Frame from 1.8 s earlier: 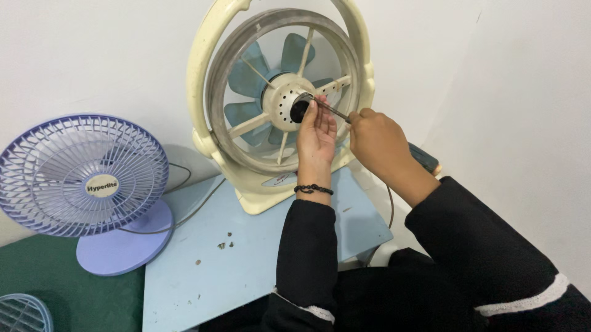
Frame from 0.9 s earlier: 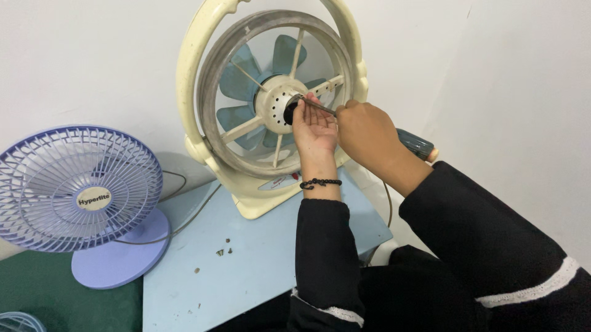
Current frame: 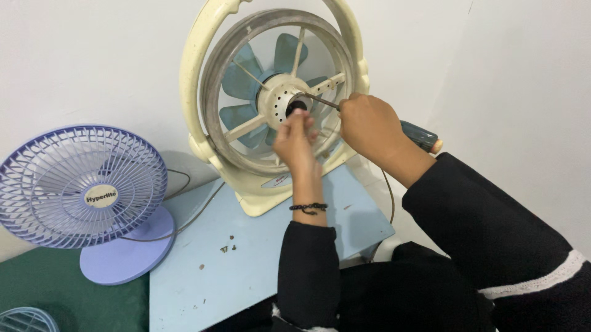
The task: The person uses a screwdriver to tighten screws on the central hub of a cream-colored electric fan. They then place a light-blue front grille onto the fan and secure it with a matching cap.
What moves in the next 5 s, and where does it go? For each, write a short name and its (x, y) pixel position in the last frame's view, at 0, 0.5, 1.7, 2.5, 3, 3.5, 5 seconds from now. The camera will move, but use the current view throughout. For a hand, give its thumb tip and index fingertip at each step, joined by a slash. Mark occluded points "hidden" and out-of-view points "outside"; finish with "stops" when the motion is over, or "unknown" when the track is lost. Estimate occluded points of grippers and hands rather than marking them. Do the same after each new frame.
dark green screwdriver: (371, 120) (367, 121) (367, 118) (359, 117) (359, 128) (369, 112) (445, 137)
small metal screw: (304, 93) hidden hidden hidden hidden hidden (454, 239)
left hand: (297, 111)/(300, 111) (295, 94)/(298, 86) (300, 93)/(304, 85) (308, 92)/(305, 86) (302, 90)/(304, 88) (307, 91)/(304, 87) (363, 193)/(360, 189)
right hand: (347, 118)/(349, 119) (345, 118)/(347, 119) (349, 119)/(347, 117) (336, 99)/(337, 110) (339, 113)/(338, 121) (394, 137)/(406, 112) (493, 151)/(472, 161)

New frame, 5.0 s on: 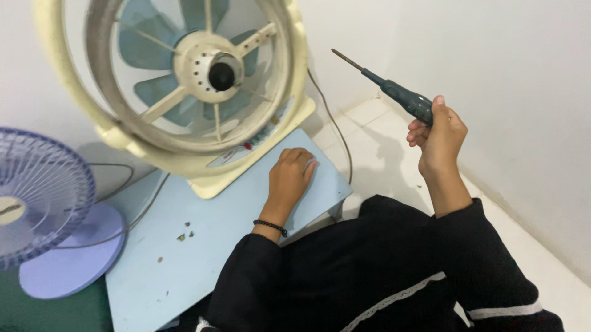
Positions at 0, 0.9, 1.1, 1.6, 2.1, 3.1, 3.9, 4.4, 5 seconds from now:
dark green screwdriver: (392, 89) (471, 136) (445, 145) (378, 153) (378, 164) (375, 173) (326, 174) (298, 201) (300, 194)
small metal screw: (419, 186) (419, 186) hidden hidden hidden hidden hidden (301, 118) (298, 118)
left hand: (316, 163)/(312, 160) (467, 129)/(466, 135) (445, 130)/(452, 138) (374, 143)/(381, 151) (374, 152)/(381, 161) (372, 161)/(379, 170) (325, 152)/(337, 160) (305, 187)/(316, 190) (305, 179)/(318, 182)
right hand: (443, 97)/(423, 112) (528, 144)/(507, 149) (492, 164)/(476, 165) (450, 200)/(447, 194) (463, 201)/(460, 200) (453, 210)/(451, 210) (429, 135)/(427, 130) (309, 115)/(305, 100) (303, 118)/(299, 107)

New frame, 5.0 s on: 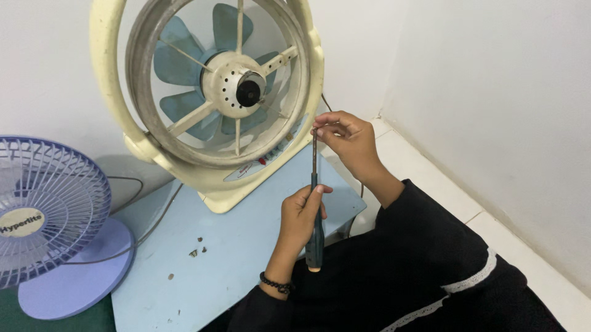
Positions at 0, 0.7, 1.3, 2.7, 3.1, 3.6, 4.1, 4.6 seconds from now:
dark green screwdriver: (315, 203) (311, 204) (276, 217) (320, 178) (323, 190) (332, 193) stops
small metal screw: (315, 130) (314, 128) (278, 184) hidden hidden (279, 178) (273, 178) (274, 179)
left hand: (321, 188)/(332, 192) (317, 187)/(330, 196) (279, 198)/(293, 204) (281, 183)/(279, 176) (275, 184)/(278, 177) (272, 177)/(274, 172) (269, 179)/(270, 176) (268, 180)/(270, 179)
right hand: (320, 130)/(317, 120) (319, 133)/(313, 121) (310, 151)/(306, 145) (326, 182)/(316, 185) (326, 190)/(321, 194) (336, 195)/(328, 195) (338, 198)/(328, 196) (338, 200)/(329, 197)

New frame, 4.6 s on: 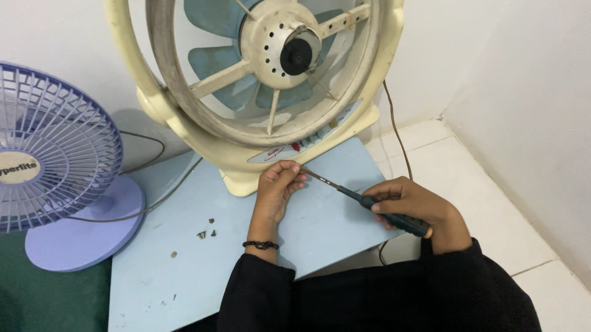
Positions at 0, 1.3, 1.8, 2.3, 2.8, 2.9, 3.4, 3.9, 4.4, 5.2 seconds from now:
dark green screwdriver: (368, 202) (356, 203) (350, 206) (356, 206) (394, 132) (395, 117) (390, 100) (389, 96) (389, 95) (393, 91)
small metal screw: (302, 167) (295, 166) (295, 167) hidden hidden hidden hidden (310, 43) stops
left hand: (296, 167)/(298, 166) (288, 166)/(293, 164) (287, 164)/(295, 158) (289, 165)/(299, 159) (318, 72)/(330, 64) (316, 56)/(326, 47) (309, 44)/(316, 34) (309, 46)/(314, 39) (308, 48)/(313, 40) (310, 51)/(322, 43)
right hand: (375, 208)/(363, 202) (354, 211)/(346, 197) (348, 210)/(339, 196) (354, 215)/(348, 198) (394, 147)/(387, 121) (393, 132)/(387, 105) (387, 114)/(384, 88) (390, 113)/(386, 93) (387, 109)/(381, 85) (393, 105)/(386, 84)

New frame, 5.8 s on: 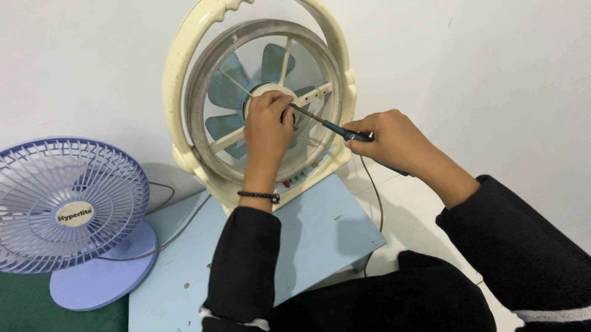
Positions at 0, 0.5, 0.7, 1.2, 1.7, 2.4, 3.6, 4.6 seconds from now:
dark green screwdriver: (349, 136) (348, 135) (350, 130) (355, 137) (355, 138) (359, 127) (351, 128) (353, 129)
right hand: (350, 146)/(340, 131) (350, 146)/(344, 131) (355, 143)/(348, 126) (351, 129)/(342, 132) (343, 154)/(341, 130) (356, 135)/(354, 125) (345, 124)/(351, 134) (349, 137)/(344, 129)

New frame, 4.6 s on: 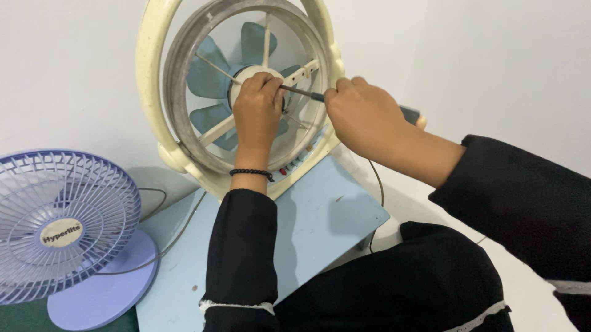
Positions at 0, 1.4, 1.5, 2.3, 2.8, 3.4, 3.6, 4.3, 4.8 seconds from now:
dark green screwdriver: (349, 103) (354, 109) (352, 110) (350, 110) (349, 112) (340, 115) (341, 114) (341, 105) (343, 113)
right hand: (345, 113)/(340, 105) (370, 125)/(372, 114) (370, 126)/(371, 115) (367, 125)/(369, 118) (365, 125)/(367, 117) (345, 125)/(356, 125) (344, 113)/(347, 127) (359, 118)/(358, 114) (339, 109)/(338, 121)

